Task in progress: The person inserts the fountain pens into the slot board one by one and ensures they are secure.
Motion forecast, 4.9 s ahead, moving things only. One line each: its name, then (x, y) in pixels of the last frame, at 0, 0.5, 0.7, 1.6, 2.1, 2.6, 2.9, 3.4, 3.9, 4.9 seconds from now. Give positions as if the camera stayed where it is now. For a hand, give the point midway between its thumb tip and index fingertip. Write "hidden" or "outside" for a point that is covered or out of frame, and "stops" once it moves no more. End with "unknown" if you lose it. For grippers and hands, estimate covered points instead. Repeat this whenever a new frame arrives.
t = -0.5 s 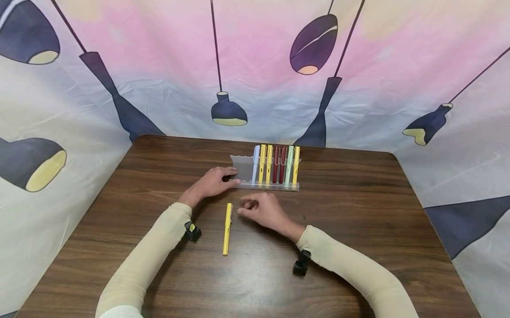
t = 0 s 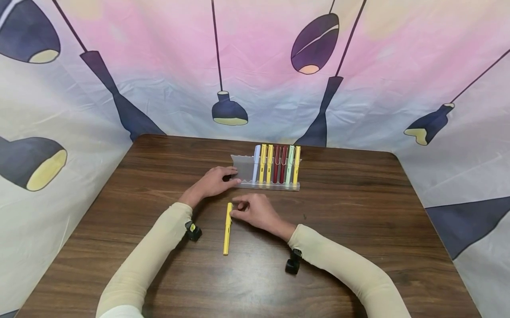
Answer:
yellow fountain pen: (228, 229) (228, 229) (228, 228) (230, 229) (232, 228) (241, 228) (248, 224) (260, 218) (263, 202) (256, 172)
right hand: (224, 207) (218, 208) (217, 209) (218, 211) (222, 210) (230, 208) (237, 204) (248, 199) (252, 183) (247, 153)

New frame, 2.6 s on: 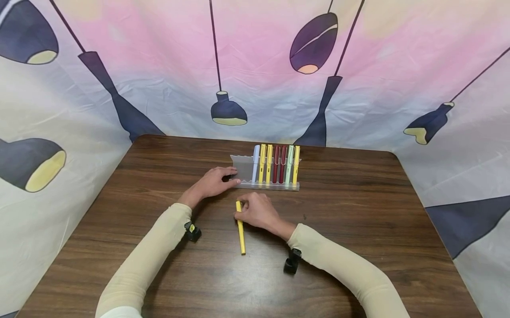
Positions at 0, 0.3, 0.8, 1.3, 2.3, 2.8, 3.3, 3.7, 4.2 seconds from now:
yellow fountain pen: (241, 228) (248, 224) (260, 219) (262, 202) (256, 172) (250, 163) (249, 162) (248, 165) hidden
right hand: (229, 208) (236, 204) (248, 199) (251, 183) (246, 153) (242, 146) (241, 146) (239, 150) unknown

